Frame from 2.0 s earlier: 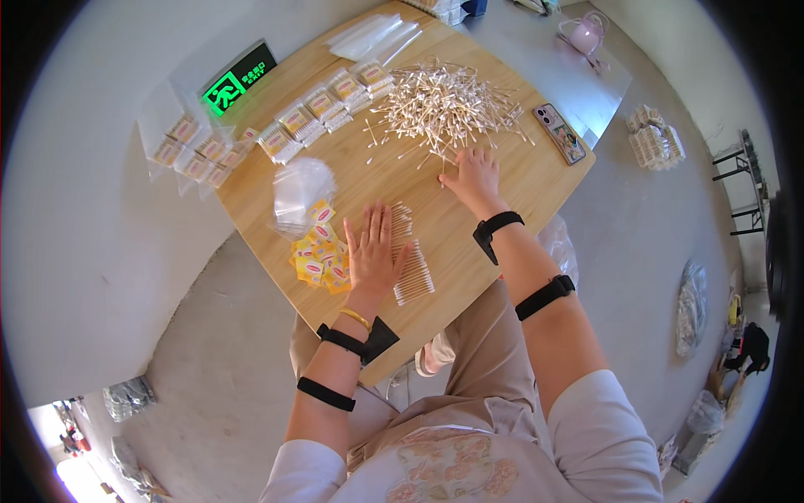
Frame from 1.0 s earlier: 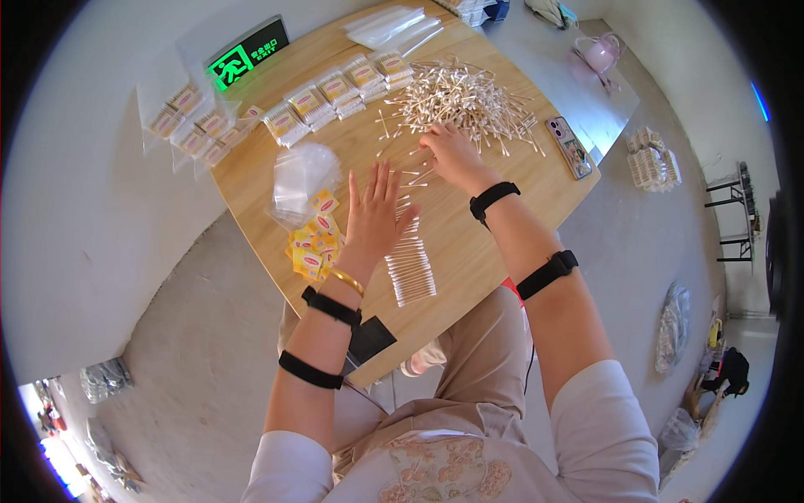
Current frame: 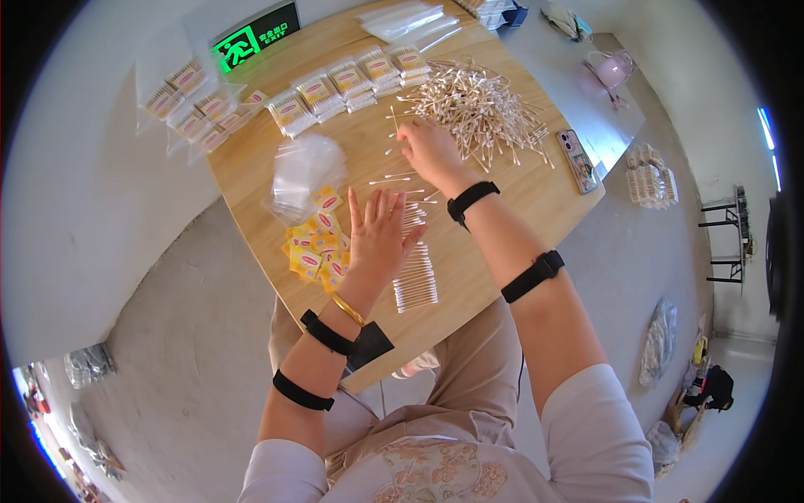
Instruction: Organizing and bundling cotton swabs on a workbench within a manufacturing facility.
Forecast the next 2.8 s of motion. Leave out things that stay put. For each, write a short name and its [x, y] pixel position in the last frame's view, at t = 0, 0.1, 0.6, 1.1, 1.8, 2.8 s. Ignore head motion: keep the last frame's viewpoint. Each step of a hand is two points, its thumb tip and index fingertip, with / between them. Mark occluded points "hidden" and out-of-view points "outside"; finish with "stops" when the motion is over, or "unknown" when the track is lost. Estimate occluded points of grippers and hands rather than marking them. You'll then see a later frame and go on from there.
single cotton swab: hidden hidden [388, 211] [454, 304] hidden hidden
left hand: [421, 228]/[399, 194] [421, 227]/[399, 192] [385, 218]/[377, 222] [440, 304]/[439, 310] [419, 302]/[396, 261] [418, 201]/[395, 157]
right hand: [405, 147]/[404, 141] [408, 139]/[408, 133] [395, 210]/[397, 205] [483, 307]/[473, 302] [522, 286]/[530, 277] [463, 170]/[461, 164]

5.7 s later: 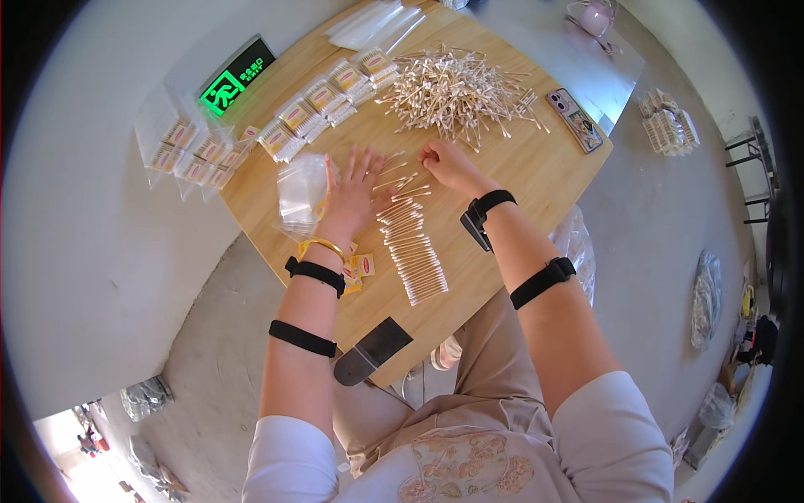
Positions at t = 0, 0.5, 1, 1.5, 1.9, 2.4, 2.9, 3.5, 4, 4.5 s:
single cotton swab: hidden hidden hidden hidden hidden hidden hidden hidden [404, 183] [451, 306]
left hand: [394, 191]/[381, 155] [416, 203]/[397, 168] [413, 208]/[386, 173] [404, 198]/[375, 165] [413, 203]/[388, 166] [412, 203]/[385, 166] [414, 207]/[391, 167] [416, 207]/[394, 170] [399, 193]/[390, 176] [434, 315]/[433, 312]
right hand: [427, 161]/[422, 161] [427, 147]/[425, 145] [400, 128]/[396, 124] [407, 147]/[402, 140] [441, 178]/[437, 172] [468, 172]/[465, 168] [454, 185]/[451, 177] [417, 163]/[416, 161] [427, 171]/[427, 167] [469, 305]/[465, 296]

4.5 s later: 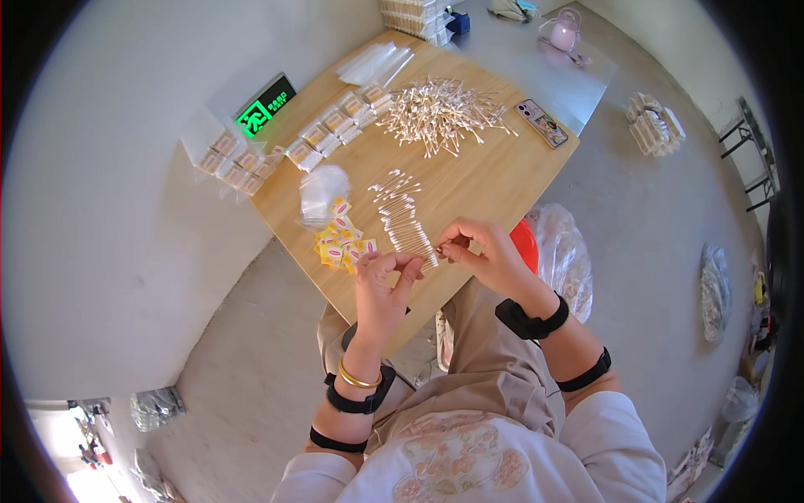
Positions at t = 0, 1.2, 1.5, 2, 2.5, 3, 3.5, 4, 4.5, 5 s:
left hand: [418, 263]/[418, 263] [409, 300]/[392, 276] [377, 210]/[359, 195] [389, 187]/[368, 173] [403, 192]/[379, 170] [411, 205]/[390, 177] [410, 204]/[384, 176] [401, 193]/[376, 169] [403, 185]/[386, 158] [386, 182]/[382, 181]
right hand: [444, 251]/[441, 245] [493, 251]/[491, 240] [445, 184]/[437, 174] [398, 184]/[389, 169] [461, 184]/[452, 177] [450, 174]/[445, 165] [424, 153]/[421, 149] [407, 163]/[402, 152] [420, 163]/[410, 152] [418, 158]/[417, 159]

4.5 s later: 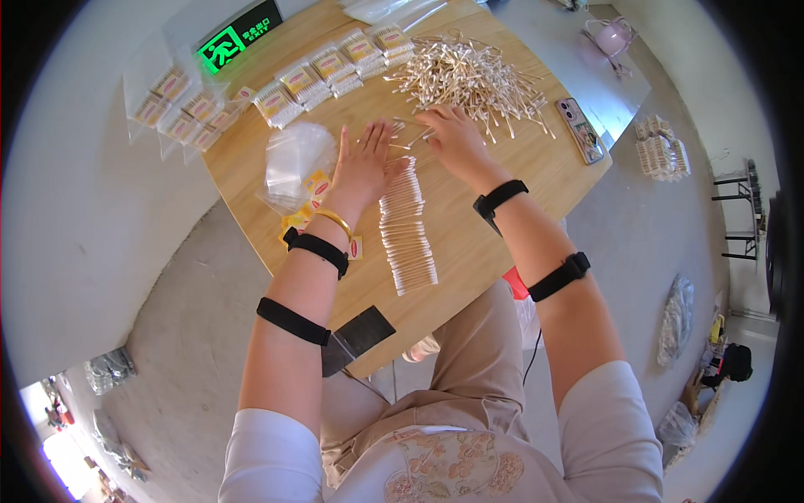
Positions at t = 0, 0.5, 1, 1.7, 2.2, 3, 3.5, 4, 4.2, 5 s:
left hand: [406, 163]/[389, 123] [384, 154]/[378, 151] [390, 163]/[385, 149] [403, 174]/[376, 135] [403, 175]/[378, 135] unknown
right hand: [432, 140]/[423, 123] [429, 132]/[429, 133] [426, 128]/[426, 131] [410, 121]/[406, 120] [428, 129]/[422, 129] [431, 147]/[416, 132] [440, 153]/[419, 129] [444, 146]/[427, 118] [458, 175]/[450, 146] [445, 250]/[449, 218]

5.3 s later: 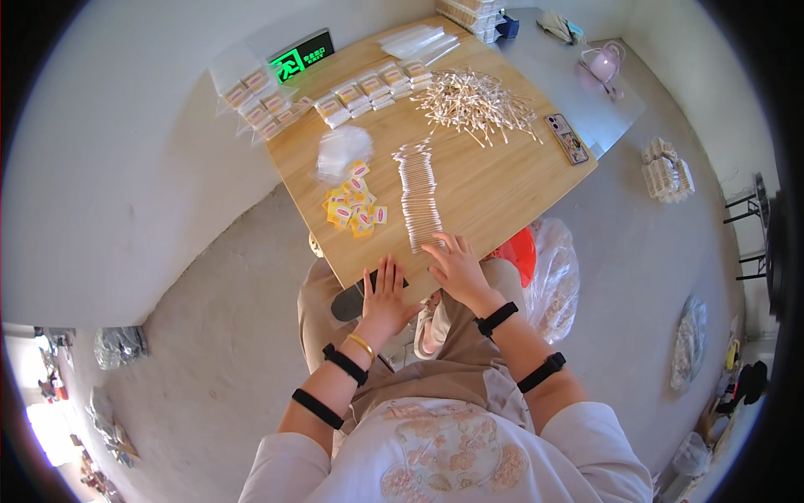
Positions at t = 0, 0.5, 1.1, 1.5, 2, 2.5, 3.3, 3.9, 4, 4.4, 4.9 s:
right hand: [435, 269]/[428, 249] [433, 264]/[426, 245] [434, 251]/[426, 237] [435, 246]/[427, 234] [436, 239]/[427, 229] [435, 235]/[426, 226] [449, 220]/[445, 217] [440, 213]/[438, 211] [439, 214]/[437, 211] [437, 218]/[435, 214] [441, 224]/[437, 219]

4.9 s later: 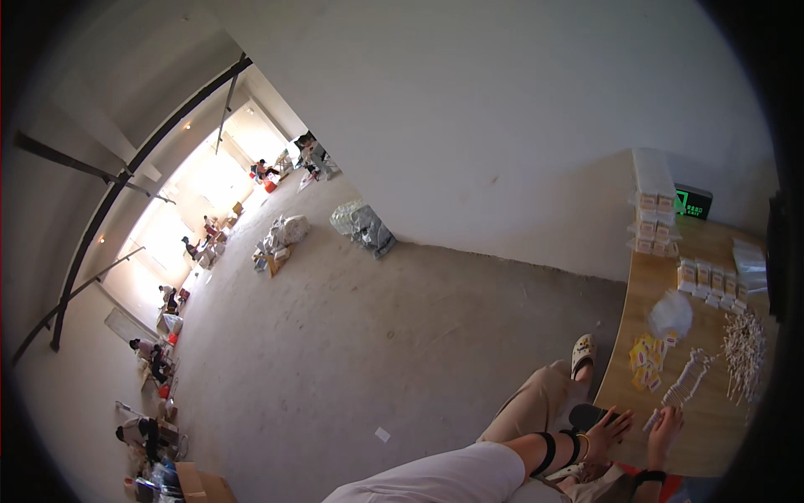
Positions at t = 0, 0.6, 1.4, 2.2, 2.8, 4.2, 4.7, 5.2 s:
left hand: [609, 466]/[632, 424] [614, 456]/[635, 418] [635, 430]/[651, 396] [636, 434]/[650, 400] [634, 439]/[647, 403] [622, 418]/[638, 412] [626, 421]/[642, 409] [629, 425]/[644, 407]
right hand: [662, 421]/[665, 415] [660, 447]/[671, 431] [630, 439]/[662, 418] stops

